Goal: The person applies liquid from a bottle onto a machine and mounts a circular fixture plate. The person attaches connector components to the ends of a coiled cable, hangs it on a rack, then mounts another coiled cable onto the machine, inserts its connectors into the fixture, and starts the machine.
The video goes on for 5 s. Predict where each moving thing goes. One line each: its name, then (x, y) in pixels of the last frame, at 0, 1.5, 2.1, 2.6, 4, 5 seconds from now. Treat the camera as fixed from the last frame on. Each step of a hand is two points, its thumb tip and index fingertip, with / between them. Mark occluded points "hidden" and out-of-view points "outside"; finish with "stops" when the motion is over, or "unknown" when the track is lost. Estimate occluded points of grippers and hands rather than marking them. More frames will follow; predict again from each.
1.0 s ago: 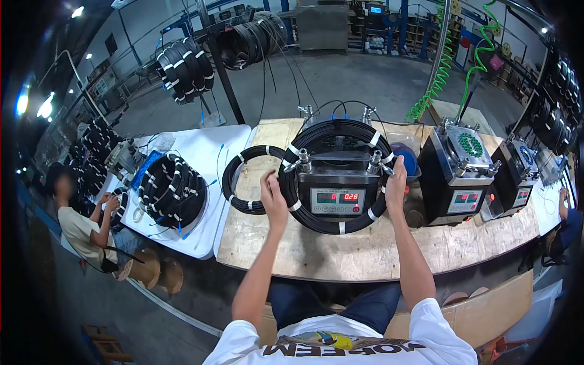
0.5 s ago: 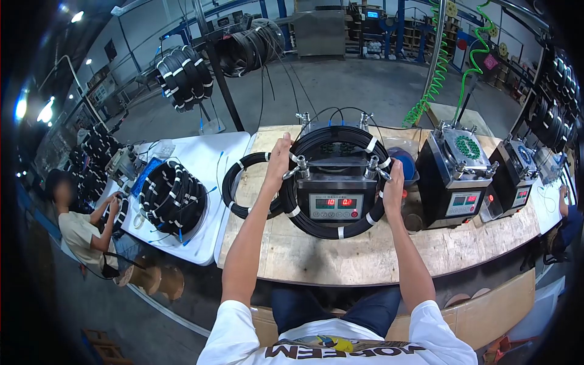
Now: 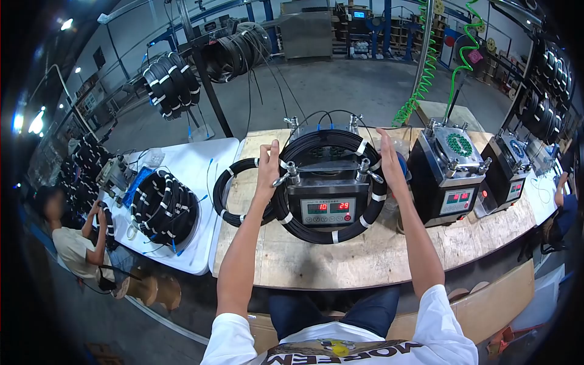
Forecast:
left hand: (274, 142)/(276, 153) (300, 138)/(293, 132) (263, 154)/(276, 162) (263, 159)/(268, 179) (290, 156)/(281, 139) (289, 157)/(278, 142)
right hand: (385, 138)/(378, 131) (346, 147)/(354, 125) (347, 148)/(354, 132) (372, 169)/(388, 152) (389, 145)/(383, 157) (360, 115)/(359, 110)

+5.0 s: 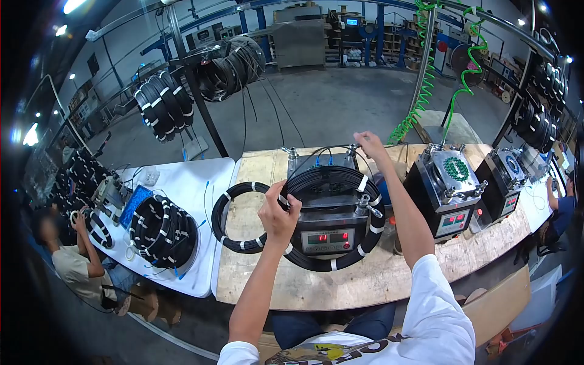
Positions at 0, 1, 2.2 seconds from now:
left hand: (289, 196)/(279, 183) (290, 196)/(279, 185) (281, 144)/(282, 145)
right hand: (359, 142)/(357, 137) (344, 143)/(341, 133) (376, 197)/(381, 181)

